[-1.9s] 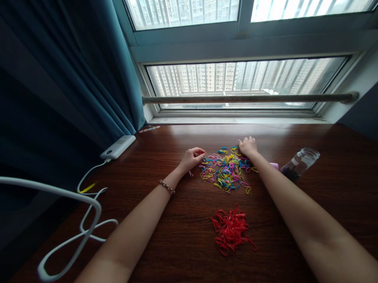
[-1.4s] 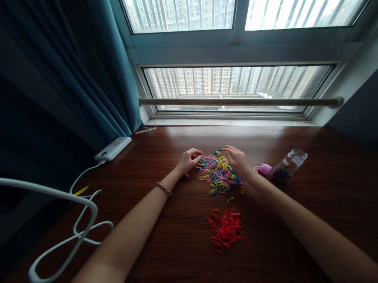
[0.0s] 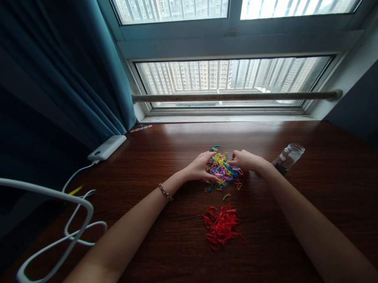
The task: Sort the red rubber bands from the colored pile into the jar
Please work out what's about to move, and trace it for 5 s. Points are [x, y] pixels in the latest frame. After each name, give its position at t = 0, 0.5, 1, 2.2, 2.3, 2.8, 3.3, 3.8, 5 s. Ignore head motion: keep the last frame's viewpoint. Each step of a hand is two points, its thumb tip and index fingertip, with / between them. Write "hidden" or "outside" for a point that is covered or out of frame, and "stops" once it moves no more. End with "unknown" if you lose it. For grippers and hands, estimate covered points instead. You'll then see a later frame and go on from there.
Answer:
pile of multicolored rubber bands: [222, 170] [217, 170] [214, 169] [216, 170] [216, 170] [217, 169] [218, 170] [214, 166] [211, 177]
left hand: [217, 182]/[219, 154] [210, 162]/[211, 157] [198, 148]/[199, 143] [202, 156]/[200, 154] [202, 160]/[199, 156] [203, 159]/[207, 157] [212, 179]/[216, 172] [204, 150]/[204, 145] [204, 166]/[206, 161]
right hand: [228, 164]/[233, 160] [225, 167]/[220, 162] [232, 151]/[226, 149] [232, 156]/[229, 154] [233, 168]/[228, 161] [233, 158]/[227, 154] [219, 184]/[211, 172] [225, 152]/[223, 151] [235, 186]/[231, 181]

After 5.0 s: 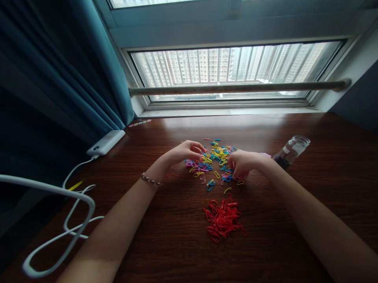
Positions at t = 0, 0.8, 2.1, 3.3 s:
left hand: [204, 159]/[206, 154] [212, 162]/[215, 160] [217, 160]/[217, 154] [213, 187]/[207, 181]
right hand: [236, 180]/[232, 174] [211, 158]/[210, 159] [216, 162]/[218, 163] [242, 185]/[242, 179]

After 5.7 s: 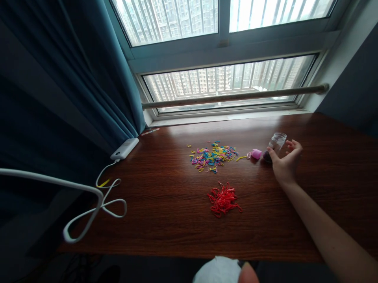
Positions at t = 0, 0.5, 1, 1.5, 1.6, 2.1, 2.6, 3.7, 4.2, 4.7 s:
clear plastic jar: [275, 148] [278, 148] [284, 148] [216, 164] [207, 163] [205, 165] [206, 167] [206, 170] [207, 170] [211, 172]
small bunch of red rubber bands: hidden hidden hidden hidden hidden hidden [221, 183] [224, 169] stops
right hand: [269, 149]/[293, 140] [270, 150]/[289, 142] [273, 150]/[289, 143] [216, 174]/[221, 159] [218, 177]/[220, 164] [226, 204]/[222, 203] [224, 186]/[222, 184] [227, 168]/[224, 167] [227, 167]/[227, 168] [225, 168]/[230, 166]

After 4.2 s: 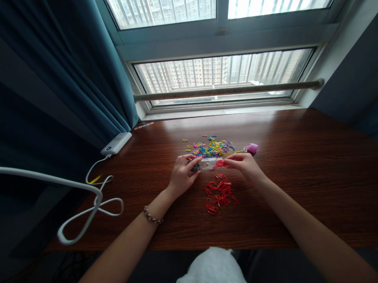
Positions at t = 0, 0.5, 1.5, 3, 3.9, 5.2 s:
clear plastic jar: [204, 164] [208, 166] [240, 149] [245, 161] [240, 163] [236, 170]
small bunch of red rubber bands: hidden hidden hidden [218, 179] [218, 164] [222, 167]
left hand: [198, 170]/[201, 159] [201, 173]/[203, 160] [209, 171]/[209, 164] [221, 191]/[224, 178] [221, 167]/[218, 166] [224, 171]/[224, 168]
right hand: [224, 161]/[224, 162] [222, 162]/[227, 160] [236, 156]/[242, 145] [241, 164]/[245, 155] [237, 171]/[234, 156] [234, 178]/[229, 162]

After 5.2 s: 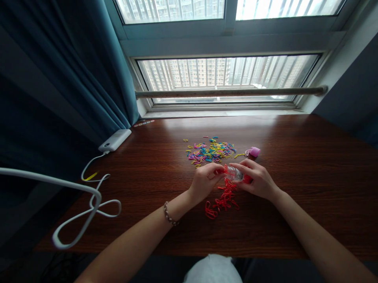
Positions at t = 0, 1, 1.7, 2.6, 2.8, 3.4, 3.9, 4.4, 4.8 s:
clear plastic jar: [238, 175] [238, 176] [253, 163] [250, 166] [250, 166] [244, 166] [240, 177] stops
small bunch of red rubber bands: hidden hidden hidden hidden [231, 192] [228, 189] [225, 175] stops
left hand: [226, 175]/[226, 172] [228, 176]/[224, 172] [220, 177]/[218, 175] [232, 192]/[236, 183] [233, 206]/[237, 191] [230, 192]/[233, 191] [228, 176]/[228, 175] [226, 178]/[228, 178] [226, 176]/[225, 170]
right hand: [235, 182]/[231, 165] [235, 184]/[230, 167] [251, 161]/[249, 158] [248, 165]/[247, 162] [247, 165]/[246, 162] [241, 175]/[238, 162] [238, 186]/[232, 170] stops

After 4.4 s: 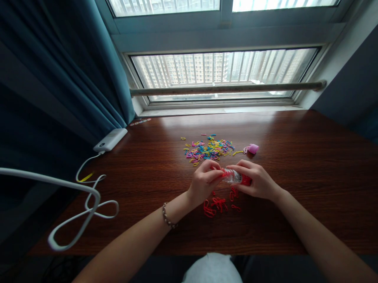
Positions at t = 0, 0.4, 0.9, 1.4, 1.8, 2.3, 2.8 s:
clear plastic jar: [237, 176] [237, 175] [237, 175] [238, 174] [233, 169] [198, 145] [194, 159]
pile of red rubber bands: [220, 204] [220, 204] [220, 204] [220, 204] [220, 204] [216, 205] [214, 194]
left hand: [224, 176]/[226, 176] [224, 175]/[222, 168] [222, 177]/[228, 174] [224, 177]/[227, 170] [232, 186]/[229, 162] [200, 156]/[194, 143] [194, 168]/[192, 156]
right hand: [235, 186]/[228, 169] [234, 184]/[228, 168] [234, 184]/[229, 167] [235, 183]/[230, 166] [235, 175]/[233, 161] [218, 217]/[208, 190] [211, 205]/[205, 203]

